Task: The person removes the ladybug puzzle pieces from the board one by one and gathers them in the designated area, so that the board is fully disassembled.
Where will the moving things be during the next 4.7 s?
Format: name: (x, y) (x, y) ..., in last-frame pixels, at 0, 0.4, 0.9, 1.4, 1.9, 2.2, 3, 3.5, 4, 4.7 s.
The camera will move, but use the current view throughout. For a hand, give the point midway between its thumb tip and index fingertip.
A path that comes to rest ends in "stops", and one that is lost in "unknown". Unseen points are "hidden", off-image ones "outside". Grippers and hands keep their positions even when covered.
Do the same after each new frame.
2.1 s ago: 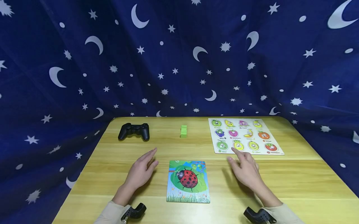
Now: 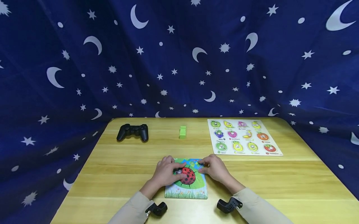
blue and green corner puzzle piece: (195, 166) (195, 164) (194, 165) (195, 165) (195, 165) (195, 165) (194, 164) (194, 164) (194, 164) (233, 171)
right hand: (202, 169) (202, 169) (202, 169) (202, 168) (202, 168) (202, 168) (199, 166) (200, 167) (202, 166) (241, 173)

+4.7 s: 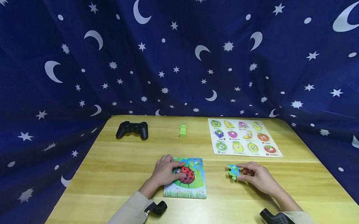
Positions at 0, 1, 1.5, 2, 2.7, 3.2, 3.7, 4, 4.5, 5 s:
blue and green corner puzzle piece: (233, 171) (248, 169) stops
left hand: (189, 172) (188, 172) (187, 172) (187, 172) (187, 172) (187, 172) (187, 172) (187, 172) (186, 170) (182, 168)
right hand: (241, 174) (256, 171) (256, 171) (257, 171) (256, 166) (237, 166) (197, 171) (194, 171) (192, 170) (190, 169)

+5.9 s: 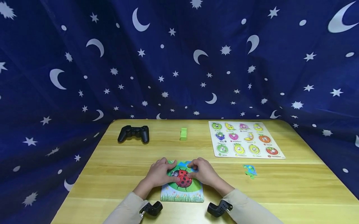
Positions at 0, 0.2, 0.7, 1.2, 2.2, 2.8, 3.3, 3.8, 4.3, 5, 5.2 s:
blue, green and red puzzle piece: (183, 167) (183, 167) (183, 167) (183, 167) (182, 169) (182, 169) (184, 167) (201, 166) (242, 158) (228, 168) (227, 167)
right hand: (192, 174) (192, 175) (192, 175) (189, 172) (188, 174) (188, 174) (189, 174) (209, 171) (248, 164) (236, 171) (235, 171)

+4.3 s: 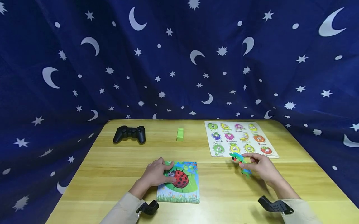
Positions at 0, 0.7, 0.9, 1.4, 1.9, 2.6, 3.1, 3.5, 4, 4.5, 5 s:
blue, green and red puzzle piece: (238, 157) (225, 167) (223, 167) (224, 168) (227, 168) stops
right hand: (244, 163) (232, 170) (231, 170) (230, 171) (234, 172) (238, 171) (237, 171) (237, 172) (237, 171) (219, 170) (181, 174)

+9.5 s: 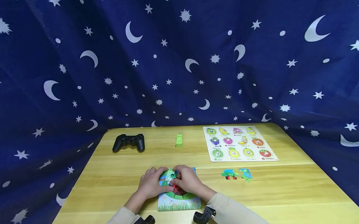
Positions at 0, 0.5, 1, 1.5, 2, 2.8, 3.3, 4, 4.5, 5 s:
green corner puzzle piece with ladybug eyes: (170, 175) (170, 176) (171, 175) (198, 164) (221, 167) (210, 175) stops
right hand: (175, 178) (175, 178) (177, 178) (206, 168) (229, 171) (218, 176) (217, 176) (218, 176) (217, 176) (213, 176)

